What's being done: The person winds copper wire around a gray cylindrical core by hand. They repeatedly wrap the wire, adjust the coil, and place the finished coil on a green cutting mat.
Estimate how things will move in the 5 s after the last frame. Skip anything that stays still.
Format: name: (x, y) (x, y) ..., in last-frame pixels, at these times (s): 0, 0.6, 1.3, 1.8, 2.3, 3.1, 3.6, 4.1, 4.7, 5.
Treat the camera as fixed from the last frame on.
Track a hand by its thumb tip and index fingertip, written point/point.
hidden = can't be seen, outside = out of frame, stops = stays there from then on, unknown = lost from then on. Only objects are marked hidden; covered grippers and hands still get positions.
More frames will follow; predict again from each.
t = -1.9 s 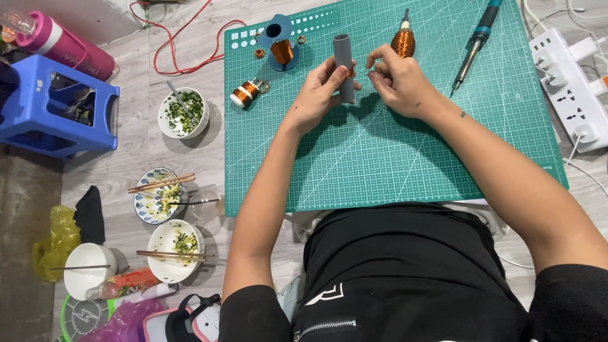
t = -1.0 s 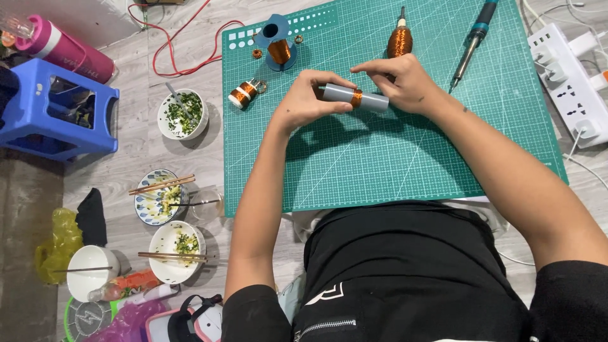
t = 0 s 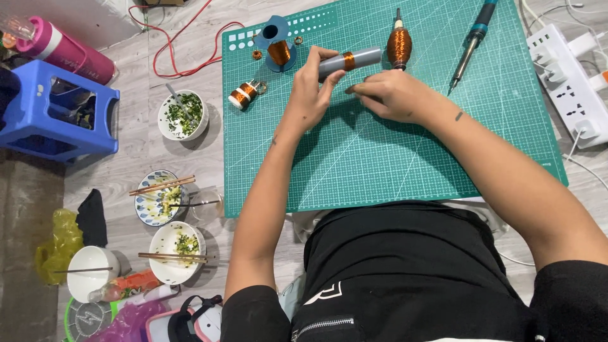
gray tube with copper coil: (348, 62) (365, 95) (371, 98) (356, 57) (358, 59) (361, 60) (364, 56) (361, 60) stops
left hand: (345, 72)/(339, 56) (355, 106)/(358, 89) (356, 110)/(374, 85) (352, 73)/(348, 48) (351, 77)/(350, 51) (357, 78)/(342, 45) (373, 73)/(366, 44) (361, 72)/(363, 55) (359, 76)/(362, 59) (360, 77)/(361, 62)
right hand: (364, 97)/(355, 94) (371, 79)/(367, 79) (376, 83)/(370, 78) (372, 82)/(366, 77) (372, 77)/(372, 72) (373, 74)/(367, 62) (372, 69)/(367, 61) (369, 78)/(360, 65) (372, 81)/(364, 72) (372, 83)/(361, 72)

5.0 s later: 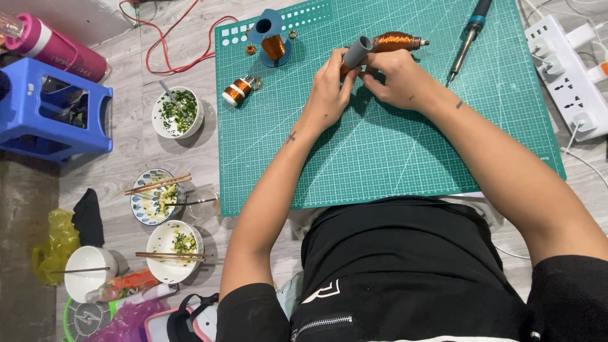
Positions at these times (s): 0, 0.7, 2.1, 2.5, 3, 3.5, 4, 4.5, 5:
gray tube with copper coil: (353, 56) (352, 57) (342, 57) (341, 58) (338, 59) (334, 58) (328, 57) (279, 38) (167, 40)
spindle of copper wire: (394, 42) (394, 42) (392, 43) (393, 44) (396, 42) (394, 43) (393, 43) (407, 30) (413, 27)
left hand: (355, 72)/(355, 56) (355, 70)/(355, 58) (348, 68)/(345, 61) (345, 69)/(342, 63) (341, 72)/(340, 60) (337, 72)/(335, 59) (331, 70)/(327, 62) (289, 42)/(285, 35) (186, 34)/(190, 23)
right hand: (367, 78)/(356, 66) (367, 79)/(357, 68) (394, 55)/(386, 21) (403, 56)/(402, 14) (398, 49)/(423, 45) (420, 33)/(399, 19) (424, 36)/(411, 26) (446, 30)/(428, 8) (442, 23)/(430, 3)

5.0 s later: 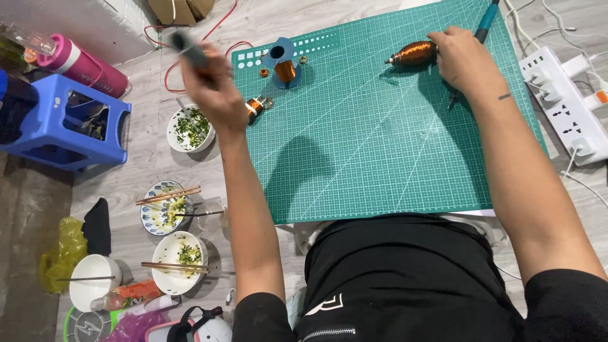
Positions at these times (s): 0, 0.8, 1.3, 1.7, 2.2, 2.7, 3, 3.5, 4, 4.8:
gray tube with copper coil: (197, 59) (346, 84) (360, 127) (361, 126) (340, 77) (309, 60) (323, 71) (344, 88) (361, 137) (352, 97)
left hand: (214, 55)/(218, 46) (358, 93)/(353, 91) (352, 127)/(347, 142) (355, 124)/(350, 141) (350, 82)/(341, 99) (317, 63)/(323, 73) (332, 79)/(332, 84) (349, 93)/(342, 109) (355, 134)/(351, 152) (343, 103)/(344, 118)
right hand: (443, 52)/(432, 33) (364, 95)/(362, 92) (364, 108)/(366, 103) (370, 101)/(368, 98) (365, 107)/(362, 102) (368, 109)/(362, 107) (359, 117)/(352, 94) (363, 106)/(362, 118) (369, 109)/(365, 111) (365, 110)/(371, 120)

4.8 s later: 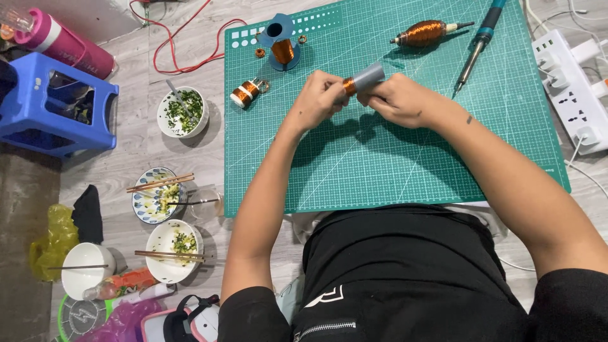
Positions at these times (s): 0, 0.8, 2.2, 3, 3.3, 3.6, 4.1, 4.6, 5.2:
gray tube with copper coil: (353, 84) (355, 80) (355, 104) (357, 102) (359, 117) (348, 73) (362, 113) (359, 118) (351, 78)
spindle of copper wire: (423, 33) (425, 34) (446, 48) stops
left hand: (344, 90)/(345, 107) (352, 85)/(344, 102) (352, 105)/(333, 115) (344, 100)/(338, 114) (356, 113)/(351, 131) (340, 80)/(343, 93) (356, 112)/(353, 131) (348, 116)/(351, 132) (339, 84)/(344, 98)
right hand: (367, 98)/(373, 108) (371, 99)/(371, 96) (382, 100)/(359, 95) (376, 94)/(375, 106) (375, 91)/(376, 94) (369, 102)/(375, 110) (378, 89)/(379, 93) (373, 97)/(377, 100) (371, 104)/(368, 109)

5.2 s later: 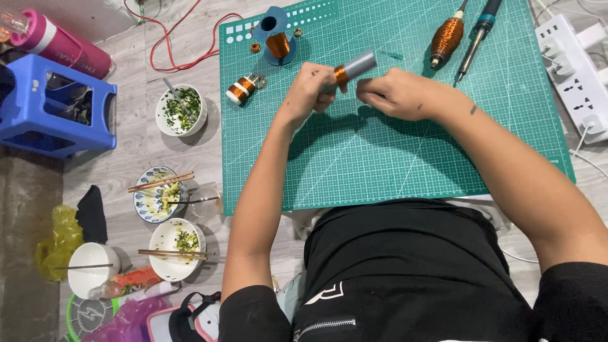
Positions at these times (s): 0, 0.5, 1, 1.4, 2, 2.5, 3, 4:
gray tube with copper coil: (345, 72) (356, 98) (356, 89) (362, 109) (358, 71) (363, 111) (356, 67) (328, 52)
spindle of copper wire: (447, 39) (447, 39) (451, 42) (432, 50) (429, 52) (422, 55) (423, 54) (414, 60)
left hand: (333, 78)/(339, 92) (350, 97)/(349, 116) (343, 93)/(353, 107) (352, 109)/(354, 125) (348, 79)/(353, 86) (360, 107)/(360, 122) (350, 74)/(349, 84) (337, 56)/(335, 60)
right hand: (367, 98)/(364, 103) (372, 91)/(372, 91) (378, 94)/(369, 92) (374, 88)/(374, 90) (378, 88)/(381, 93) (376, 88)/(378, 92) (377, 92)/(381, 98) (439, 69)/(418, 43)

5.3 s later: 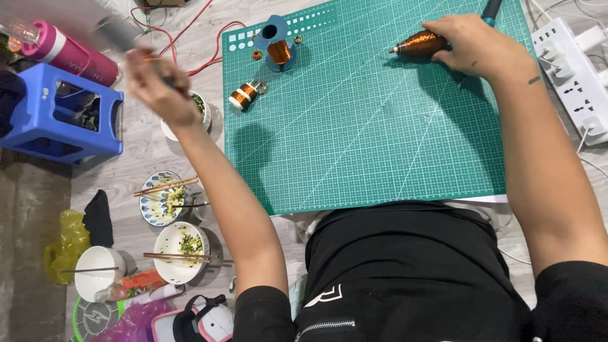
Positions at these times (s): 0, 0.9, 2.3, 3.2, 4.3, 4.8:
gray tube with copper coil: (138, 52) (341, 66) (344, 86) (341, 71) (297, 38) (344, 66)
left hand: (139, 56)/(148, 46) (350, 74)/(345, 78) (346, 102)/(341, 104) (347, 91)/(340, 85) (302, 39)/(311, 53) (352, 75)/(344, 85)
right hand: (441, 55)/(426, 19) (352, 91)/(350, 105) (366, 98)/(360, 96) (369, 94)/(357, 88) (372, 76)/(355, 72) (355, 100)/(354, 106)

